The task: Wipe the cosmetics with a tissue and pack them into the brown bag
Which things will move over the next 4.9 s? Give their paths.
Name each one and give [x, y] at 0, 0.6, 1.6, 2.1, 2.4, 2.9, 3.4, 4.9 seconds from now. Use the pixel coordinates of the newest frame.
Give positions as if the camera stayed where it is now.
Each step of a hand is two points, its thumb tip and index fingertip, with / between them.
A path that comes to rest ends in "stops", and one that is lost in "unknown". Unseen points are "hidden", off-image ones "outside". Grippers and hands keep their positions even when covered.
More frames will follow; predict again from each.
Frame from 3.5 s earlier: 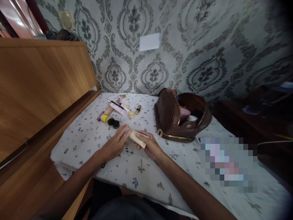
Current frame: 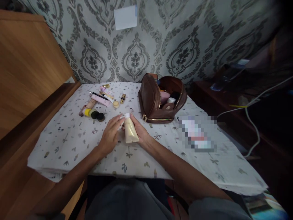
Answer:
cream tube with white cap: [130, 129] [128, 127] [122, 125] [142, 115] [159, 105] [204, 63] [174, 68] hidden
white tissue: [122, 121] [122, 144] [116, 116] [134, 141] [150, 136] hidden hidden hidden
left hand: [117, 129]/[126, 119] [128, 139]/[127, 130] [119, 114]/[122, 114] [140, 126]/[134, 134] [155, 117]/[147, 126] [162, 83]/[158, 76] [162, 85]/[158, 80] [160, 85]/[157, 79]
right hand: [129, 112]/[120, 117] [130, 111]/[126, 114] [115, 134]/[117, 126] [139, 107]/[138, 107] [158, 113]/[151, 112] [201, 70]/[203, 70] [176, 71]/[175, 71] [155, 76]/[152, 80]

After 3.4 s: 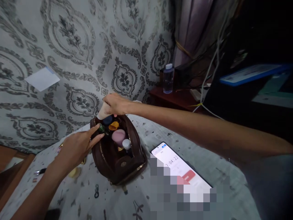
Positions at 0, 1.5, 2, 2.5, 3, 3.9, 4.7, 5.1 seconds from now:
left hand: [101, 135]/[99, 126] [102, 134]/[100, 124] [102, 132]/[100, 124] [99, 131]/[97, 122] [98, 131]/[96, 122] [97, 131]/[94, 124] [94, 132]/[93, 124] [83, 156]/[85, 145]
right hand: [109, 112]/[108, 112] [100, 119]/[99, 123] unknown

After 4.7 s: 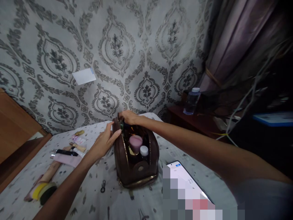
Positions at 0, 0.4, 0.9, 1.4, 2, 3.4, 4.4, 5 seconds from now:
left hand: [119, 130]/[116, 123] [106, 147]/[105, 139] [92, 202]/[99, 187] [89, 199]/[98, 186] [92, 196]/[99, 184] stops
right hand: [124, 122]/[119, 121] [123, 118]/[119, 117] [91, 172]/[86, 175] [122, 120]/[118, 120] [123, 118]/[120, 120] [129, 128]/[124, 130] [127, 131]/[123, 134] [129, 135]/[124, 134]

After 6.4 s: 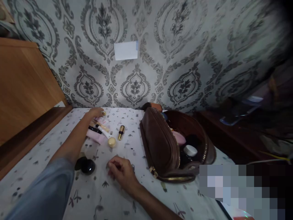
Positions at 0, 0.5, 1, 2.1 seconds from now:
left hand: [103, 115]/[103, 112] [92, 122]/[102, 116] [95, 125]/[102, 116] [97, 123]/[101, 118]

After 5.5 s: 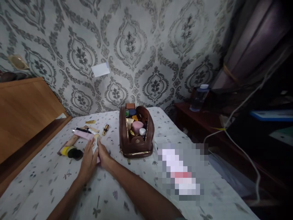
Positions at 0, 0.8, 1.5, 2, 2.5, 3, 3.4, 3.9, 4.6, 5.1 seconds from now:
white tissue: [95, 145] [91, 146] [86, 160] [75, 152] [79, 149] [76, 155] [77, 151] [77, 150] [76, 150] [70, 150]
small pink patterned tube: [98, 149] [101, 142] [89, 148] [94, 145] [95, 144] [94, 145] [95, 143] [96, 144] [92, 146] [87, 145]
left hand: [97, 149]/[96, 140] [98, 151]/[97, 142] [74, 146]/[80, 156] [84, 146]/[85, 155] [86, 147]/[88, 154] [78, 145]/[87, 151] [89, 148]/[88, 153] [89, 149]/[89, 157] [83, 146]/[84, 153] [79, 146]/[79, 150]
right hand: [98, 137]/[90, 143] [98, 140]/[101, 137] [89, 145]/[93, 144] [92, 144]/[95, 143] [100, 136]/[98, 142] [101, 135]/[100, 142] [102, 135]/[100, 141] [102, 135]/[100, 142] [94, 140]/[95, 142] [91, 142]/[95, 145]

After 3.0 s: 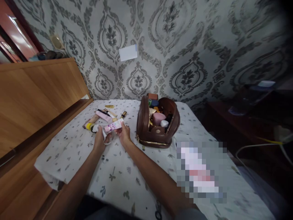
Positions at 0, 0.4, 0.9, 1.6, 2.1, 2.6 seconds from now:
white tissue: [99, 131] [100, 128] [100, 127] [100, 127] [95, 126] [101, 125]
left hand: [102, 123]/[108, 130] [110, 128]/[109, 131] [111, 128]/[109, 135] [106, 125]/[105, 131] [102, 123]/[101, 127] [108, 127]/[107, 126]
right hand: [121, 119]/[119, 125] [122, 119]/[119, 124] [122, 119]/[119, 124] [116, 122]/[115, 124] [113, 123]/[115, 126] [114, 122]/[114, 116]

